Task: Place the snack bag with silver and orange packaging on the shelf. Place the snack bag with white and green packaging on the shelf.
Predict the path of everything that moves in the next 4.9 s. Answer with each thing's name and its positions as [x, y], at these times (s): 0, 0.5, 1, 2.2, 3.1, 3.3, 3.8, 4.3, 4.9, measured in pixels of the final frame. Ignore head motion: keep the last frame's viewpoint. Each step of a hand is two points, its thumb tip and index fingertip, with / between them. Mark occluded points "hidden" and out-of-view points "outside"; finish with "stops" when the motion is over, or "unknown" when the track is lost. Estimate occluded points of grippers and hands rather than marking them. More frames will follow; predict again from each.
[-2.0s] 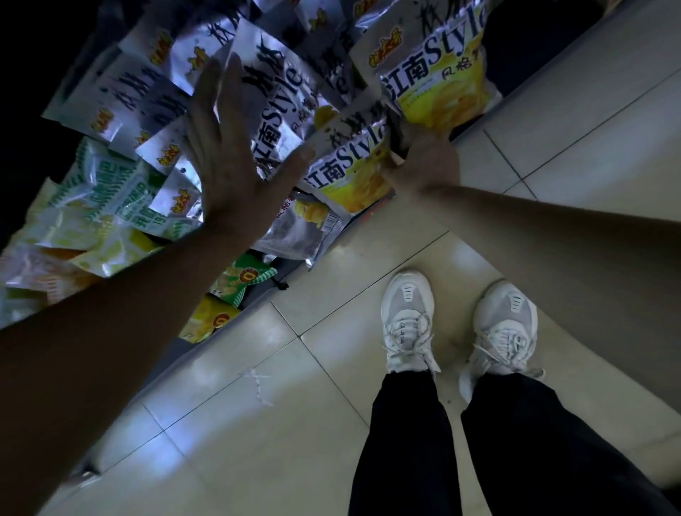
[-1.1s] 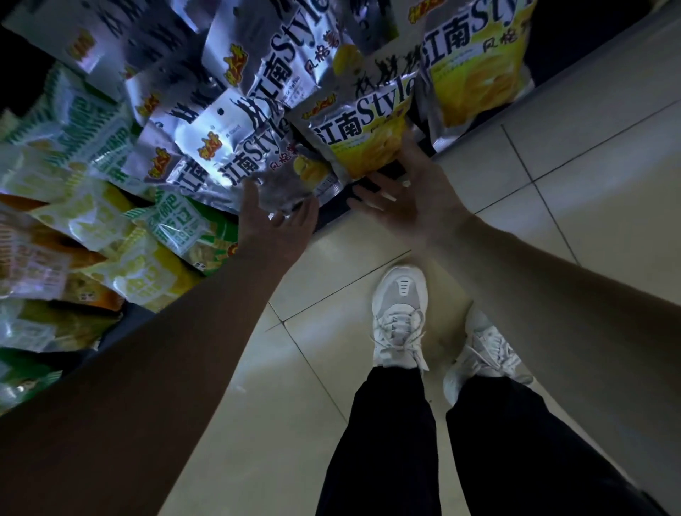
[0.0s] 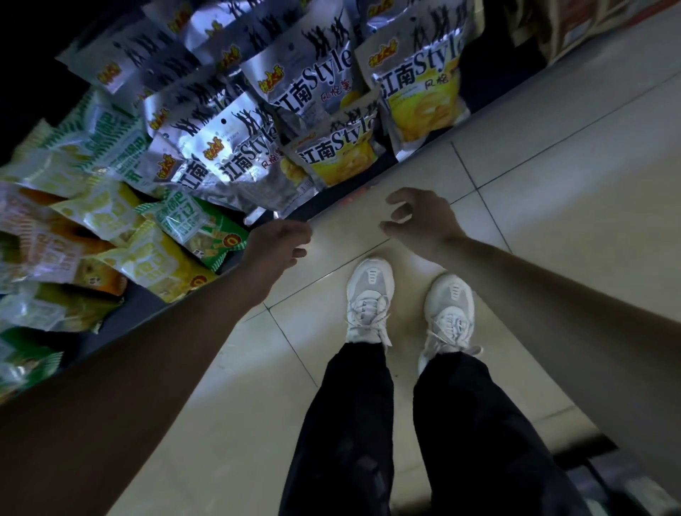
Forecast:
left hand: [309, 231]/[310, 231] [325, 342]/[320, 328] unknown
right hand: [381, 224]/[386, 202] [486, 328]/[468, 288] unknown

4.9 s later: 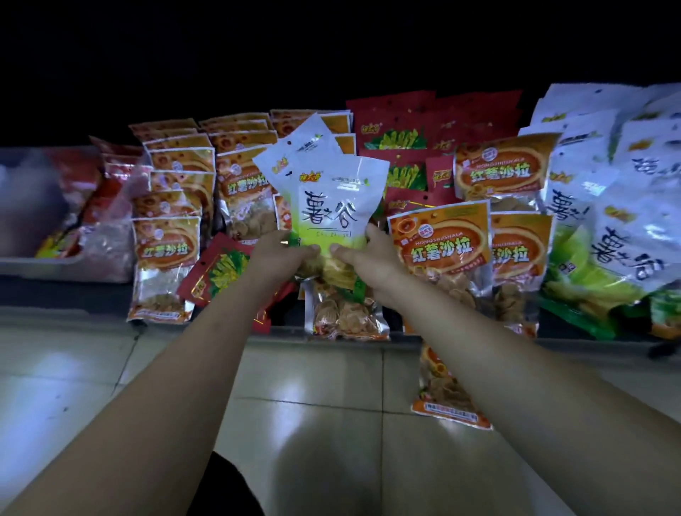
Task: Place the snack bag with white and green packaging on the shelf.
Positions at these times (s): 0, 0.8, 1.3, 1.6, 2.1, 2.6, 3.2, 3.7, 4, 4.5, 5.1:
white and green snack bag: [334, 218] [464, 153] [648, 81] outside outside outside outside outside outside outside outside
white and green snack bag: [295, 156] [315, 179] [337, 169] [395, 127] [522, 94] [467, 107] [564, 152] [568, 224] [552, 243] [572, 255] [652, 245]
left hand: [320, 244]/[294, 235] [318, 206]/[288, 207] [328, 191]/[324, 199] [372, 148]/[360, 161] [519, 119]/[485, 135] [453, 125]/[436, 116] [568, 168]/[545, 174] [566, 237]/[565, 218] [549, 258]/[541, 239] [560, 270]/[552, 257] [649, 254]/[611, 256]
right hand: [337, 246]/[354, 228] [480, 187]/[486, 175] [652, 120]/[668, 112] outside outside outside [630, 284]/[673, 258] [597, 270]/[612, 262] [613, 251]/[617, 251] [668, 282]/outside outside

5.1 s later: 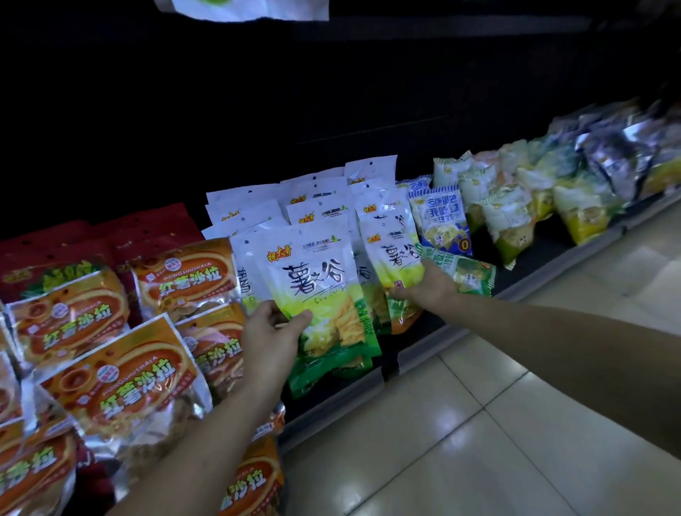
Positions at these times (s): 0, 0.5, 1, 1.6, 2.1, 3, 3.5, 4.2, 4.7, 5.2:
white and green snack bag: [251, 271] [251, 271] [251, 271] [251, 271] [267, 302] [284, 311] stops
white and green snack bag: [316, 298] [366, 275] [371, 280] [335, 242] [328, 214] stops
white, lime and orange snack bag: [394, 264] [435, 270] [418, 275] [412, 275] [348, 270] [362, 273] stops
small green striped snack bag: [464, 272] [464, 272] [464, 272] [464, 272] [464, 272] [464, 272] [435, 266] [440, 257] [495, 231] [489, 237]
left hand: [311, 308]/[291, 321] [370, 301]/[354, 290] [400, 354]/[406, 338] [369, 320]/[359, 287] [328, 341]/[325, 310] [339, 351]/[357, 300] [338, 348]/[347, 305] [348, 341]/[346, 310] [472, 314]/[460, 291] [475, 310]/[462, 298]
right hand: [387, 289]/[422, 259] [420, 296]/[439, 277] [406, 301]/[428, 277] [409, 306]/[426, 279] [346, 300]/[377, 254] [393, 294]/[395, 253] [448, 290]/[454, 251] [435, 272]/[466, 251] [491, 242]/[520, 232] [488, 254]/[510, 238]

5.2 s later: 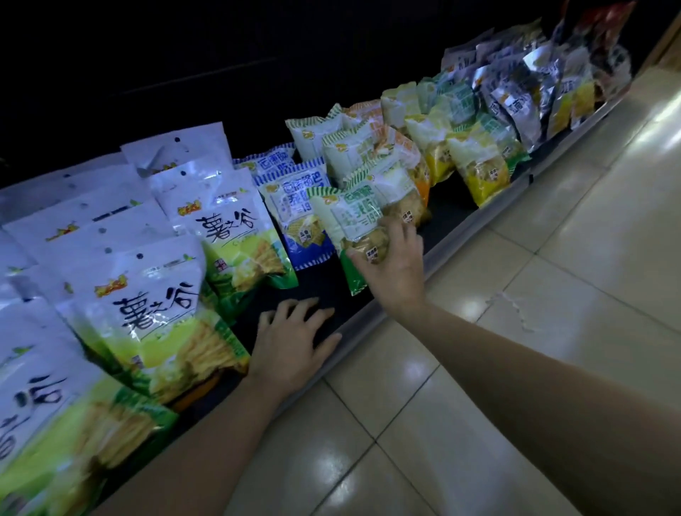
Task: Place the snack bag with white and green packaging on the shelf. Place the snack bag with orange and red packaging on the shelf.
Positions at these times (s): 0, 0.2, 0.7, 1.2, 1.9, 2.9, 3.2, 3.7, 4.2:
small green striped snack bag: [351, 226] [334, 231] [341, 245] [341, 245] [341, 245] [341, 245] [341, 245] hidden hidden
left hand: [339, 332]/[332, 310] [329, 348]/[324, 313] outside outside outside outside outside unknown
right hand: [350, 250]/[379, 223] [336, 271]/[357, 228] [92, 380]/[96, 350] outside outside outside outside unknown

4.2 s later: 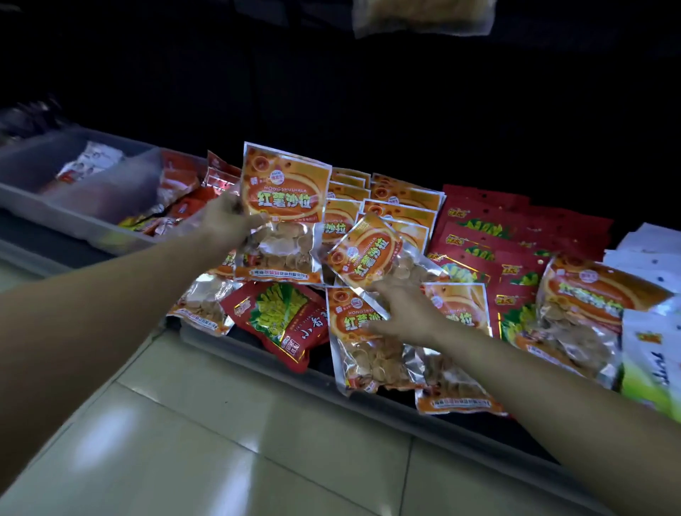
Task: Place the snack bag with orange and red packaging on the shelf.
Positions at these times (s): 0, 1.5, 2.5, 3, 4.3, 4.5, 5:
orange sweet potato snack bag: [282, 215] [297, 268] [267, 268] [267, 268] [302, 303] [297, 303] [296, 311]
orange sweet potato snack bag: [383, 261] [349, 252] [326, 259] [288, 268] [289, 280] [281, 282] [283, 263]
red snack bag with green picture: [279, 317] [279, 317] [190, 235] [193, 241] [409, 250] [404, 248] [411, 230]
left hand: [265, 220]/[255, 216] [276, 250]/[268, 240] [162, 194]/[158, 199] [176, 200]/[178, 199] [300, 342]/[300, 306] [307, 337]/[296, 298] [311, 287]/[295, 274]
right hand: [360, 325]/[365, 286] [346, 255]/[349, 233] [321, 282]/[341, 242] [286, 305]/[284, 270] [415, 258]/[429, 254] [411, 253]/[423, 246] [429, 235]/[433, 241]

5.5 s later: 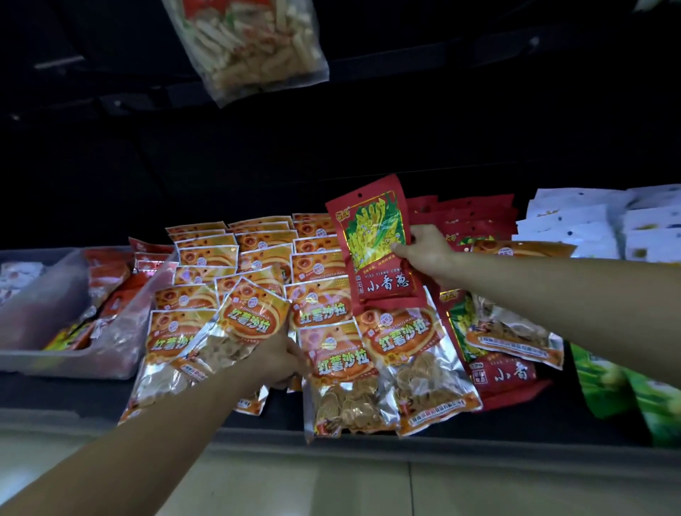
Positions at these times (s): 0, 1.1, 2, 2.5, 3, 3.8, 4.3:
orange sweet potato snack bag: [417, 362] [417, 362] [286, 318] [295, 309] [316, 302] [310, 317] [317, 321]
orange sweet potato snack bag: [516, 303] [516, 303] [516, 303] [516, 303] [514, 301] [376, 316] [235, 330]
orange sweet potato snack bag: [347, 378] [326, 326] [347, 352] stops
red snack bag with green picture: [376, 244] [430, 217] [394, 265] [408, 263] [400, 245] stops
left hand: [308, 373]/[301, 375] [378, 343]/[364, 338] [274, 317]/[238, 288] [351, 402]/[331, 333] [351, 377]/[336, 326] [343, 297]/[342, 307] [206, 337]/[198, 345]
right hand: [389, 245]/[396, 242] [440, 218]/[440, 217] [410, 257]/[410, 256] [433, 257]/[437, 247] [511, 268]/[511, 227] [383, 266]/[383, 265] [298, 321]/[299, 277]

